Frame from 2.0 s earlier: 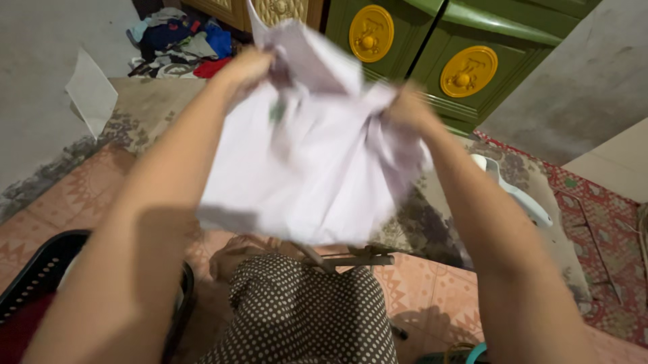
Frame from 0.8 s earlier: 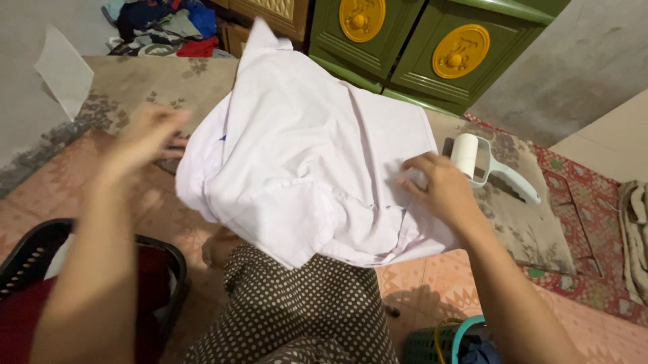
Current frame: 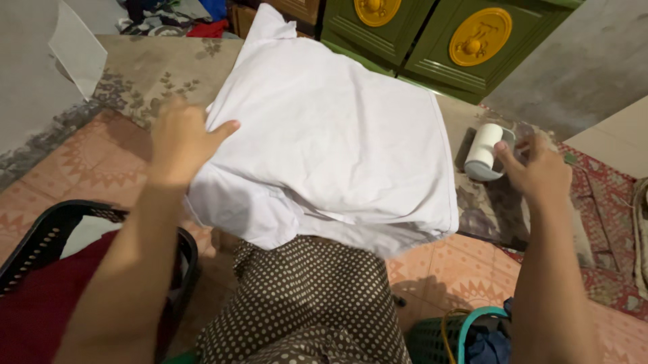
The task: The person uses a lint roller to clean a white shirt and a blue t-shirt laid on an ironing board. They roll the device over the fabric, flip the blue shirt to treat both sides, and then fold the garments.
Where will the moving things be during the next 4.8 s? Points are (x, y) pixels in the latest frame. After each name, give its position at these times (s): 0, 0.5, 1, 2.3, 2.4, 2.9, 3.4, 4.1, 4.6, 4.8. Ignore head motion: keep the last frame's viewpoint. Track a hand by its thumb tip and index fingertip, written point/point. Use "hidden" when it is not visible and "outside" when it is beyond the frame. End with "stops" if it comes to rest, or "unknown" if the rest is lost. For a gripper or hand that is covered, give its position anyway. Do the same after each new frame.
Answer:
white shirt: (324, 147) (313, 155) (312, 150) (309, 146) (309, 146) (309, 146) (293, 163) outside outside (110, 303)
white lint roller: (501, 154) (331, 136) (407, 139) (294, 71) (298, 72) (499, 148) (509, 165) stops
left hand: (235, 126)/(206, 123) (231, 112)/(213, 116) (225, 116)/(209, 115) (314, 146)/(256, 93) (313, 145)/(258, 95) (297, 134)/(272, 95) (226, 166)/(230, 140) outside outside/(18, 354) (72, 325)/(56, 298)
right hand: (498, 145)/(522, 145) (336, 124)/(338, 134) (411, 132)/(418, 133) (299, 64)/(309, 78) (299, 62)/(311, 78) (507, 143)/(506, 150) (356, 123)/(351, 88) outside (100, 293)/(64, 275) (123, 280)/(98, 252)

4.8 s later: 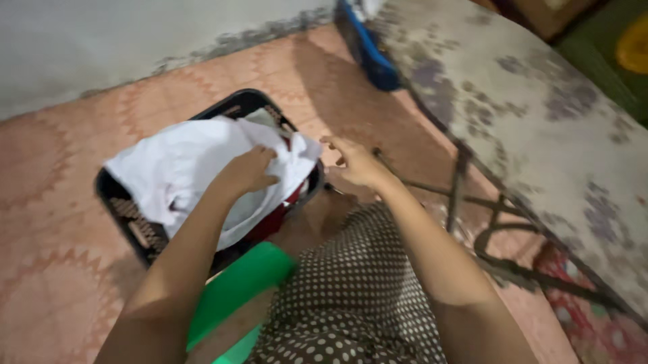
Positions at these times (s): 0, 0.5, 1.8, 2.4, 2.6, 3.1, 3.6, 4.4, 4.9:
blue t-shirt: outside outside outside outside outside (612, 184) (612, 148) (637, 91) outside
left hand: (276, 181)/(274, 155) (537, 311)/(558, 292) outside (615, 174)/(606, 174) outside (576, 93)/(573, 98) (595, 27)/(606, 30) (573, 8)/(563, 2) outside
right hand: (326, 172)/(322, 140) (565, 317)/(577, 305) outside outside outside (628, 230)/(645, 256) outside (621, 181)/outside outside

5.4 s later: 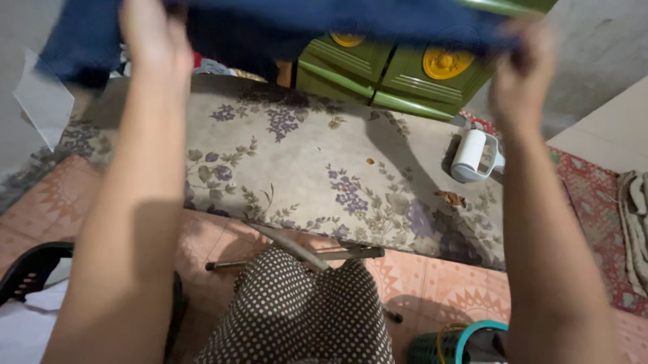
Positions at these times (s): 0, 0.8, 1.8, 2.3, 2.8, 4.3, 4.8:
white lint roller: (483, 157) (483, 157) (483, 157) (483, 157) (507, 163) (433, 184) (459, 188)
blue t-shirt: (294, 22) (297, 127) (290, 146) stops
floral ironing board: (309, 167) (309, 167) (313, 172) (312, 180) (308, 175) stops
right hand: (501, 46)/(506, 32) (446, 194)/(443, 194) (438, 253)/(429, 210) (467, 257)/(441, 218) (522, 169)/(534, 162) (446, 177)/(446, 184) (477, 182)/(484, 184)

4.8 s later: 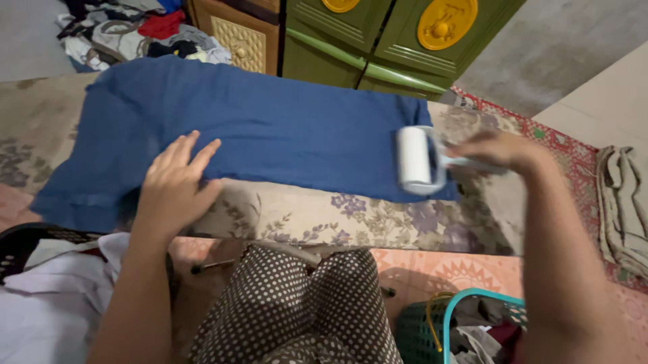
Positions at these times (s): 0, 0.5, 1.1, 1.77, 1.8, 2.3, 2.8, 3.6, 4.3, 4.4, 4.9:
white lint roller: (432, 161) (425, 112) (523, 163) (262, 157) (254, 157) (342, 153) (352, 142) (270, 99) (314, 113) (359, 109) (388, 143)
blue t-shirt: (258, 131) (246, 127) (332, 159) (341, 154) (340, 153) (329, 153) (314, 152) (319, 148) (318, 141) stops
left hand: (215, 179)/(215, 141) (212, 175)/(224, 158) (306, 224)/(299, 200) (151, 160)/(154, 151) (151, 160)/(156, 151) (147, 188)/(138, 154) (144, 194)/(121, 155) (105, 77)/(112, 81) (92, 85)/(91, 87) (94, 105)/(93, 92) (140, 176)/(146, 157)
right hand: (450, 154)/(457, 156) (429, 140)/(440, 141) (536, 184)/(552, 177) (289, 153)/(284, 156) (288, 152)/(283, 155) (361, 146)/(365, 156) (365, 128)/(378, 140) (278, 88)/(287, 98) (335, 107)/(340, 119) (381, 115)/(381, 120) (411, 174)/(412, 161)

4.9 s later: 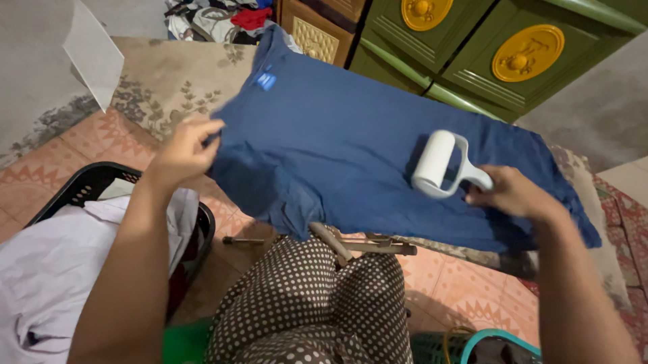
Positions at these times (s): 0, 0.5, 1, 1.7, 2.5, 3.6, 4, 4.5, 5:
white lint roller: (453, 167) (452, 140) (261, 90) (275, 92) (257, 47) (606, 162) (585, 207) (610, 210) (376, 163)
blue t-shirt: (375, 152) (364, 158) (383, 164) (386, 162) (387, 161) (381, 157) (391, 157) (386, 164) (386, 164)
left hand: (219, 148)/(228, 132) (251, 120)/(235, 103) (223, 86)/(215, 97) (224, 102)/(216, 70) (226, 104)/(210, 75) (345, 201)/(340, 191) (350, 179)/(343, 178) (346, 155)/(347, 134) (324, 144)/(321, 119)
right hand: (469, 203)/(473, 190) (478, 145)/(471, 147) (284, 90)/(292, 105) (306, 92)/(311, 105) (277, 53)/(285, 68) (574, 187)/(578, 187) (573, 248)/(590, 239) (618, 226)/(615, 235) (390, 159)/(395, 174)

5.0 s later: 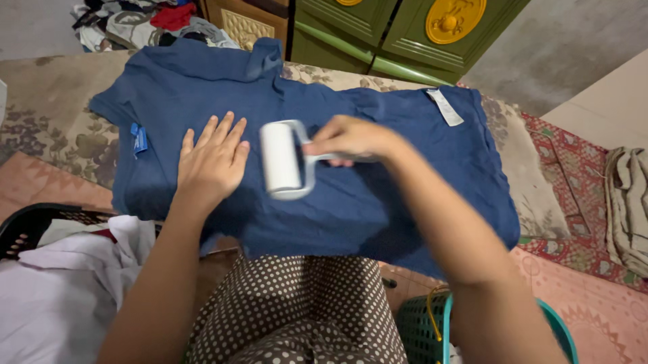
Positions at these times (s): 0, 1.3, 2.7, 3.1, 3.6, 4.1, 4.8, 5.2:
white lint roller: (298, 158) (385, 113) (514, 131) (506, 128) stops
blue t-shirt: (309, 162) (309, 162) (309, 162) (302, 158) (287, 133) (279, 2) (287, 123) (294, 123)
left hand: (248, 145)/(241, 119) (293, 149)/(258, 115) (212, 95)/(161, 56) (199, 125)/(180, 93) outside (152, 23)/outside (142, 155)/(147, 145) (191, 189)/(203, 174)
right hand: (318, 149)/(328, 162) (397, 109)/(408, 123) (522, 135)/(524, 148) (420, 117)/(437, 74) (371, 77)/(368, 63) (418, 70)/(424, 48) (445, 160)/(458, 158) (463, 159)/(471, 133)

